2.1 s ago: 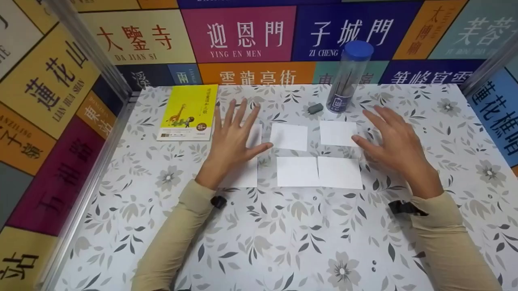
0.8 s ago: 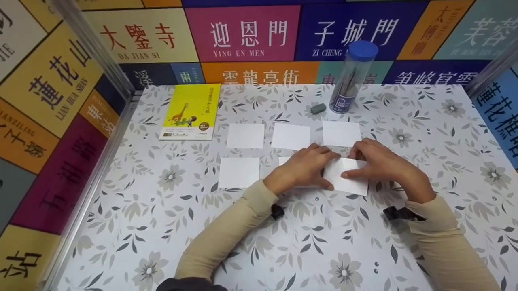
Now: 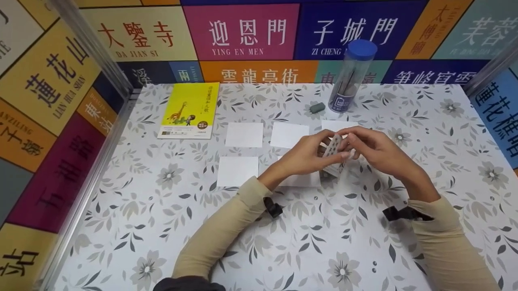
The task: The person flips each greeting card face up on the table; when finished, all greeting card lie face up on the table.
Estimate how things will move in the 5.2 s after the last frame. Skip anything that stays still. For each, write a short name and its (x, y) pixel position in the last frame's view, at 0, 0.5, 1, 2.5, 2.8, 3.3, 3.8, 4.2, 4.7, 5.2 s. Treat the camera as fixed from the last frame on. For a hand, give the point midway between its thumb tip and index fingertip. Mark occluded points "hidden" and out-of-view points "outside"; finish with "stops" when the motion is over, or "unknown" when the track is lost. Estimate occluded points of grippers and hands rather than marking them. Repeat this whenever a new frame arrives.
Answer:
plum blossom greeting card: (334, 155) (334, 163) (347, 163) (350, 160) stops
red calligraphy greeting card (老师您辛苦了): (299, 175) (299, 175) (299, 175) (297, 171) (298, 170) (298, 171) (291, 167) (289, 163) (288, 164) (292, 167)
left hand: (347, 144) (337, 149) (335, 166) (289, 168) (291, 166) (291, 163) (290, 139) (289, 143) (285, 145) (283, 157)
right hand: (348, 133) (347, 149) (357, 150) (305, 166) (305, 165) (305, 165) (295, 152) (297, 152) (303, 151) (308, 159)

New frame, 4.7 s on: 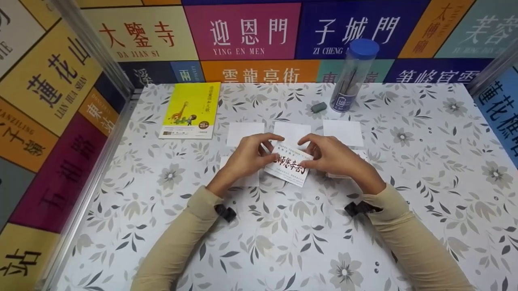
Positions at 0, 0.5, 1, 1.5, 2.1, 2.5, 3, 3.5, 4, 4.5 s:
red calligraphy greeting card (老师您辛苦了): (290, 164) (293, 167) (296, 166) (301, 164) stops
red calligraphy greeting card (桃李满天下): (242, 175) (242, 175) (242, 175) (242, 175) (235, 168) (236, 166) (230, 165) (235, 151) (239, 153) (241, 162)
left hand: (286, 145) (284, 156) (274, 150) (246, 157) (237, 166) (233, 164) (234, 157) (238, 131) (243, 141) (237, 152)
right hand: (304, 151) (309, 158) (310, 157) (262, 164) (248, 169) (244, 166) (239, 164) (237, 139) (247, 139) (258, 153)

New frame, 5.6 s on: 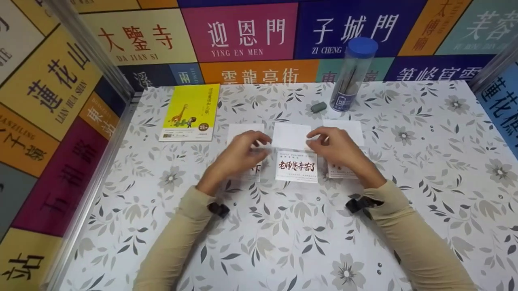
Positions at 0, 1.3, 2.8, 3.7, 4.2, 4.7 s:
pink carnation greeting card: (345, 131) (344, 132) (351, 121) (347, 133) stops
left hand: (274, 144) (340, 124) (356, 118) (337, 119) (336, 116) (289, 126)
right hand: (312, 137) (356, 133) (360, 109) (362, 130) (361, 130) (323, 134)

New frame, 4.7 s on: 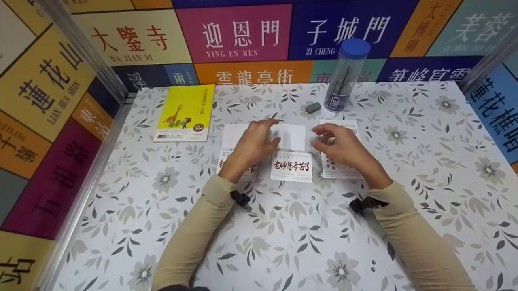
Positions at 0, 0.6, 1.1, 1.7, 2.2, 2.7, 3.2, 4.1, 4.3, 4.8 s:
sunflower greeting card: (289, 137) (286, 136) (287, 136) (288, 135) (286, 135) (289, 129) (295, 125) (291, 132) stops
left hand: (284, 126) (275, 132) (279, 133) (283, 127) (274, 122) (279, 117) (297, 127) (278, 133) (280, 135) (286, 143)
right hand: (318, 134) (306, 138) (304, 137) (303, 138) (303, 138) (302, 135) (309, 119) (311, 125) (310, 126) (304, 133)

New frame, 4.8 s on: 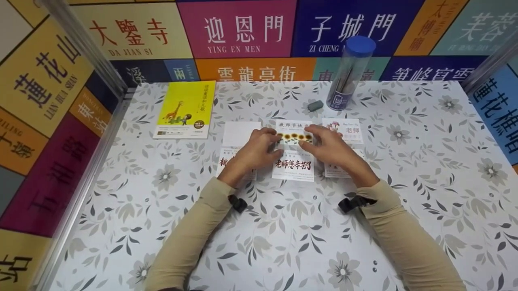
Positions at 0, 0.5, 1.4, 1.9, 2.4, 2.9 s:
white greeting card with red lettering: (239, 133) (239, 133) (244, 132) (243, 132) (245, 122) (251, 121)
left hand: (288, 141) (289, 142) (241, 127) (239, 129) (236, 109) (255, 125)
right hand: (307, 132) (303, 132) (265, 135) (261, 145) (253, 138) (260, 127)

